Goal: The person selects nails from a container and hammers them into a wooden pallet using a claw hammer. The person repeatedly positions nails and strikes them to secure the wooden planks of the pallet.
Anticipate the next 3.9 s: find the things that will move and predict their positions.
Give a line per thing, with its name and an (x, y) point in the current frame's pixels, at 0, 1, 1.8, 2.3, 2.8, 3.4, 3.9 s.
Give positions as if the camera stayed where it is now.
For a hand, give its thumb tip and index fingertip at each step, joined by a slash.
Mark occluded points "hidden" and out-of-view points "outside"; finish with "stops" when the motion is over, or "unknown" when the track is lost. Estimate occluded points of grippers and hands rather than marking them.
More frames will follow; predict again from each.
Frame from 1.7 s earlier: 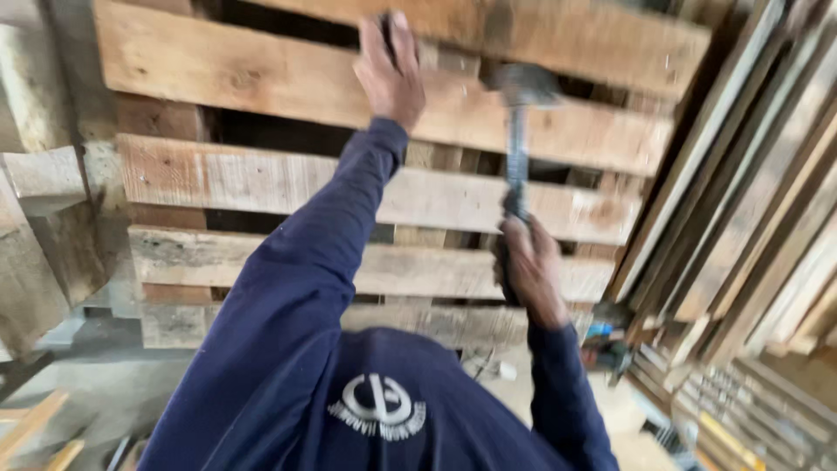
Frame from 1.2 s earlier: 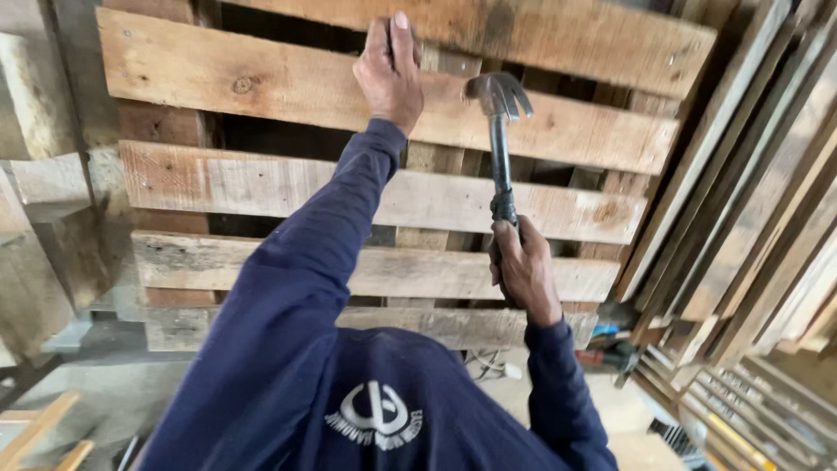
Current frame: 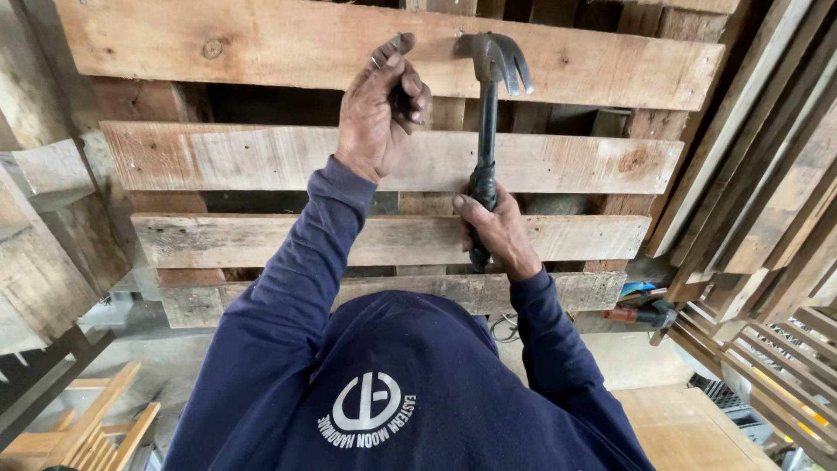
claw hammer with black grip: (487, 137) (552, 87) (473, 167) (477, 174) (456, 158) (502, 138) (509, 172)
bunch of dark nails: (399, 94) (441, 150) (404, 80) (356, 85) (342, 79) (332, 85) (380, 137)
left hand: (391, 62)/(408, 47) (448, 144)/(459, 146) (420, 70)/(420, 57) (357, 75)/(359, 65) (347, 69)/(352, 69) (344, 77)/(351, 88) (404, 132)/(401, 122)
right hand: (459, 198)/(465, 196) (474, 150)/(476, 153) (456, 223)/(452, 223) (455, 236)/(454, 212) (466, 198)/(461, 218) (482, 227)/(481, 224) (492, 229)/(483, 232)

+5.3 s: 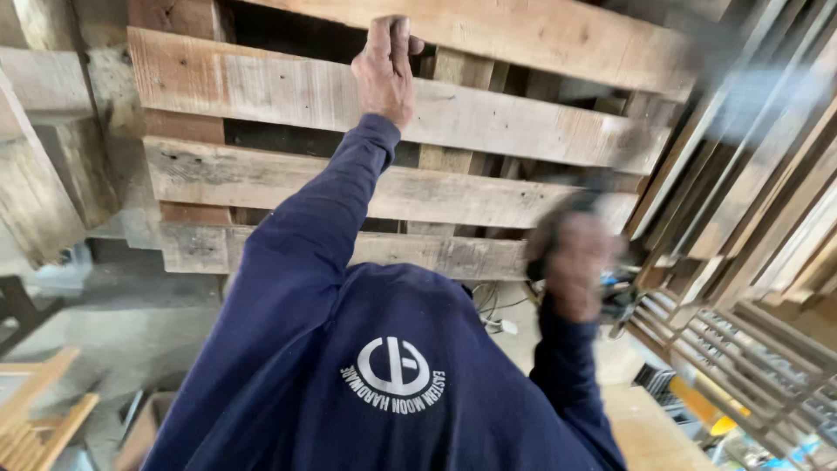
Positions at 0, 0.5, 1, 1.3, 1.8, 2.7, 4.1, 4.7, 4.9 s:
claw hammer with black grip: (641, 144) (660, 218) (761, 292) (478, 185) (488, 191) (512, 206) (516, 217) (590, 213) (829, 385)
bunch of dark nails: hidden (384, 41) (391, 57) (392, 42) (412, 111) (454, 135) (416, 159) (417, 201) (425, 212)
left hand: (403, 39)/(404, 37) (397, 38)/(391, 27) (408, 46)/(394, 36) (399, 47)/(393, 29) (423, 79)/(427, 85) (471, 140)/(467, 133) (415, 147)/(418, 137) (406, 173)/(410, 178) (410, 183)/(417, 187)
right hand: (572, 263)/(557, 244) (605, 259)/(587, 241) (652, 282)/(653, 253) (484, 234)/(477, 236) (485, 235)/(478, 239) (508, 252)/(504, 252) (535, 253)/(531, 249) (596, 300)/(581, 275) (576, 302)/(561, 276)

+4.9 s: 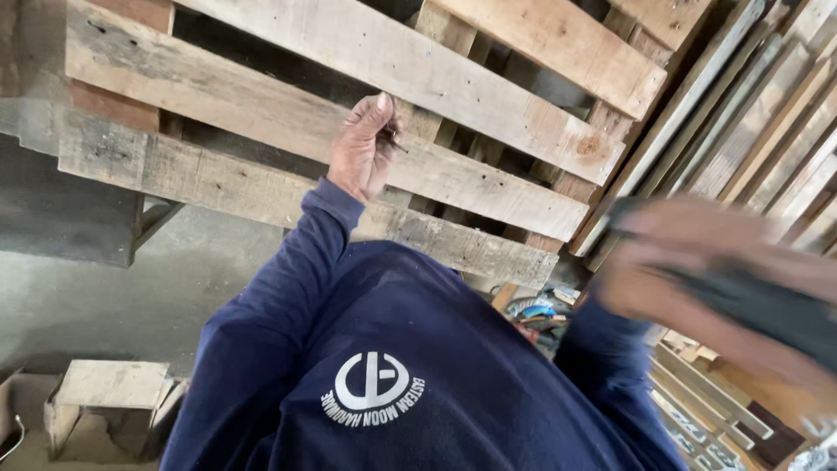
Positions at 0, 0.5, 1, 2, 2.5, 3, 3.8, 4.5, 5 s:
claw hammer with black grip: (772, 321) (723, 333) (483, 230) (411, 234) (409, 221) (415, 225) (424, 244) (417, 245) (475, 271)
bunch of dark nails: (391, 139) (373, 154) (375, 146) (402, 150) (378, 107) (380, 97) (308, 115) (369, 164) (362, 141)
left hand: (380, 100)/(386, 109) (378, 116)/(386, 128) (365, 115)/(380, 126) (419, 158)/(421, 154) (388, 103)/(390, 101) (375, 92)/(385, 92) (330, 124)/(318, 121) (386, 170)/(390, 162) (377, 142)/(382, 138)
right hand: (534, 240)/(522, 215) (581, 272)/(560, 235) (456, 262)/(449, 260) (393, 270)/(382, 272) (392, 259)/(384, 262) (399, 266)/(385, 274) (393, 264)/(386, 268) (401, 284)/(390, 291) (432, 315)/(414, 307)

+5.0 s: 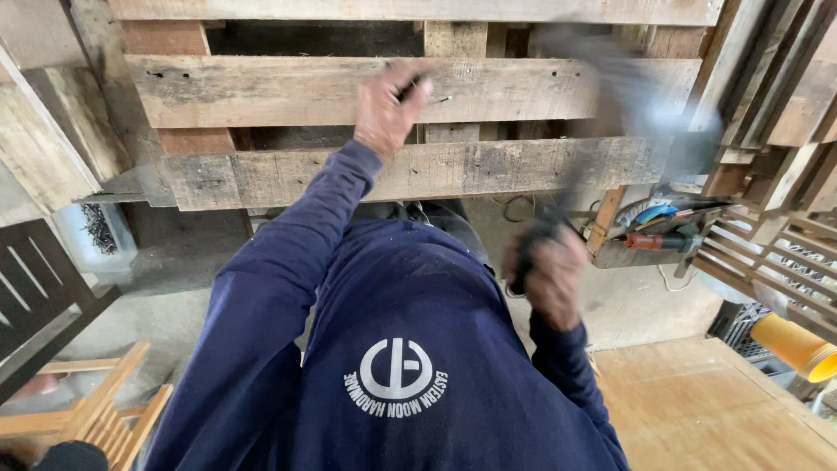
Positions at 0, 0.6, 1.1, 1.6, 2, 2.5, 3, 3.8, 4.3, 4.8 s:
claw hammer with black grip: (578, 177) (760, 342) (727, 366) (461, 171) (554, 140) (718, 109) (809, 45) hidden hidden hidden
bunch of dark nails: (409, 88) (363, 44) (368, 36) (377, 39) (413, 64) (616, 148) (715, 114) (322, 197) (136, 236) (136, 233)
left hand: (424, 82)/(427, 75) (375, 31)/(369, 29) (378, 27)/(375, 25) (387, 32)/(382, 28) (413, 22)/(420, 34) (625, 120)/(634, 127) (733, 98)/(736, 96) (406, 197)/(403, 177) (128, 229)/(124, 226) (150, 225)/(145, 220)
right hand: (544, 238)/(520, 237) (673, 320)/(639, 271) (656, 360)/(609, 280) (460, 211)/(451, 228) (542, 189)/(533, 201) (681, 159)/(678, 167) (789, 100)/(812, 78) (407, 246)/(388, 236) (151, 288)/(147, 280) (126, 248)/(128, 240)

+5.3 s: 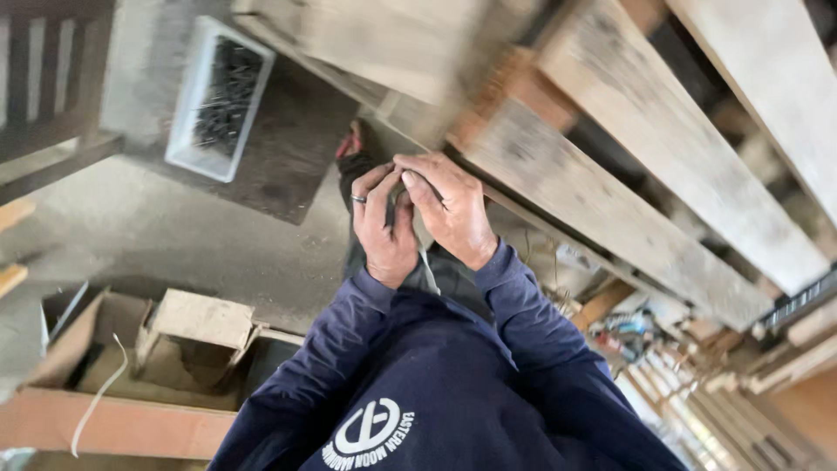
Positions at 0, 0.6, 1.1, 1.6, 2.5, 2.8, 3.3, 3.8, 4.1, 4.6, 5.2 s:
wooden pallet: (706, 131) (747, 199) outside outside outside outside outside outside outside (723, 74) (734, 80)
left hand: (404, 195)/(397, 170) (614, 246)/(671, 219) (640, 280)/(701, 252) outside (665, 31)/outside (550, 45)/(449, 26) (808, 11)/outside outside outside outside outside
right hand: (411, 177)/(403, 161) (642, 289)/(703, 246) (703, 312)/(740, 278) outside outside outside outside (818, 148)/(773, 142) (771, 143)/(791, 130) (699, 170)/(705, 165) (717, 158)/(710, 164)

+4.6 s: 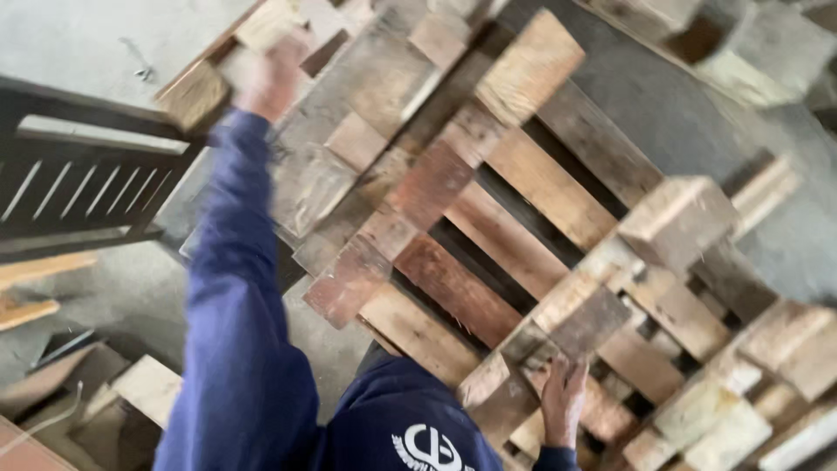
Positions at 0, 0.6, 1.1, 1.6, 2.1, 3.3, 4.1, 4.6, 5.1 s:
left hand: (299, 64)/(287, 62) (384, 172)/(361, 141) (508, 245)/(506, 226) outside outside (611, 315)/(623, 315) (675, 378)/(683, 358) (677, 382)/(686, 365) (675, 379)/(686, 364)
right hand: (554, 367)/(566, 365) (571, 360)/(579, 366) (550, 356)/(564, 351) outside outside outside outside outside outside

